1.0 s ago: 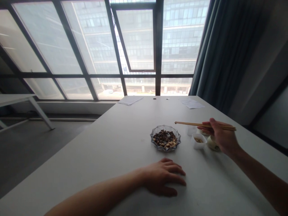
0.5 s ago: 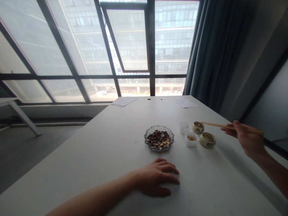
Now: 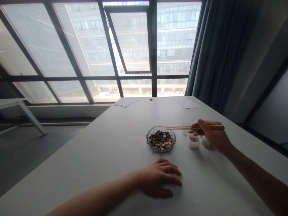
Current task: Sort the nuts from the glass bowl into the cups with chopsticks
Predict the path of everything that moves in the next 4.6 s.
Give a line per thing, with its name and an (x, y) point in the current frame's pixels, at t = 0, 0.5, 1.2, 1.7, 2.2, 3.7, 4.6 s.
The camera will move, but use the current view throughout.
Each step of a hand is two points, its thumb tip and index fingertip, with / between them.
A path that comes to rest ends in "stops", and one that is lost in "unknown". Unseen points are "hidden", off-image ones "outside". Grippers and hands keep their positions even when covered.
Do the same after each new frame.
pair of wooden chopsticks: (196, 127) (184, 138) (193, 131) (230, 113) (220, 113) (175, 138) (237, 115)
right hand: (197, 120)/(193, 126) (184, 129)/(183, 137) (192, 121)/(190, 129) (227, 104)/(227, 110) (219, 104)/(215, 111) (178, 131)/(174, 135) (241, 112)/(239, 112)

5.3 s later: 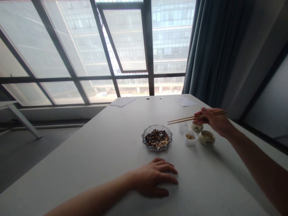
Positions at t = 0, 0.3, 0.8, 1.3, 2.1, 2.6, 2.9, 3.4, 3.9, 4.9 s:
pair of wooden chopsticks: (196, 118) (174, 135) (176, 135) (177, 135) (177, 135) (177, 135) (197, 118) (217, 110) (184, 128) (219, 111)
right hand: (199, 108)/(196, 114) (177, 128)/(174, 133) (178, 129)/(176, 133) (177, 131)/(176, 134) (177, 131)/(176, 134) (177, 129)/(175, 133) (196, 111)/(195, 116) (215, 101)/(214, 106) (183, 122)/(182, 127) (214, 103)/(215, 109)

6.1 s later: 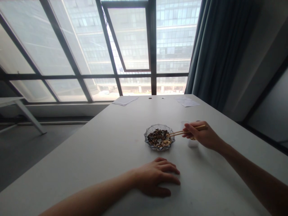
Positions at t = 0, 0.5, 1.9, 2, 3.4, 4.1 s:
pair of wooden chopsticks: (187, 131) (222, 119) (186, 133) (195, 126) (184, 134) (181, 134)
right hand: (183, 125)/(183, 131) (215, 110)/(215, 117) (180, 129)/(181, 135) (191, 120)/(190, 125) (182, 126)/(181, 133) (180, 130)/(178, 134)

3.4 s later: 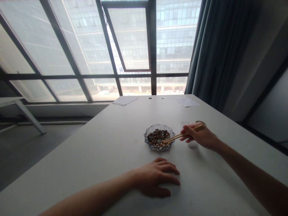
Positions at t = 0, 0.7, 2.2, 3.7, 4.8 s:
pair of wooden chopsticks: (184, 134) (181, 134) (226, 111) (181, 136) (182, 135)
right hand: (182, 127)/(181, 134) (179, 130)/(178, 134) (219, 104)/(220, 108) (178, 133)/(176, 138) (180, 130)/(179, 136)

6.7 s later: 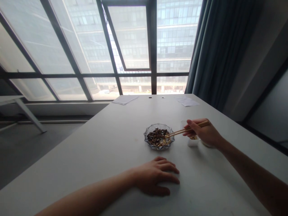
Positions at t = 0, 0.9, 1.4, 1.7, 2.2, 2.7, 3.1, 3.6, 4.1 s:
pair of wooden chopsticks: (187, 130) (208, 120) (183, 135) (186, 132) (225, 113) (218, 112) (184, 134) (204, 121) (220, 119)
right hand: (185, 120)/(184, 128) (205, 110)/(202, 118) (180, 129)/(180, 135) (182, 127)/(183, 132) (218, 104)/(217, 110) (213, 104)/(212, 110) (181, 128)/(181, 133) (199, 112)/(198, 118) (211, 110)/(211, 117)

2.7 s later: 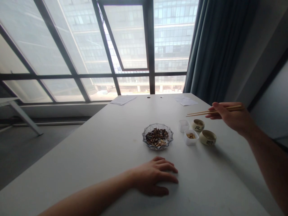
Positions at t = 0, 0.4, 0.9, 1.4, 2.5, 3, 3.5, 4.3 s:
pair of wooden chopsticks: (215, 112) (181, 133) (201, 120) (216, 118) (178, 137) (187, 135) (214, 122) (181, 135)
right hand: (209, 103)/(209, 110) (178, 128)/(178, 133) (196, 112)/(195, 118) (208, 109)/(208, 116) (174, 134)/(173, 140) (182, 139)/(178, 141) (209, 118)/(207, 123) (177, 135)/(175, 137)

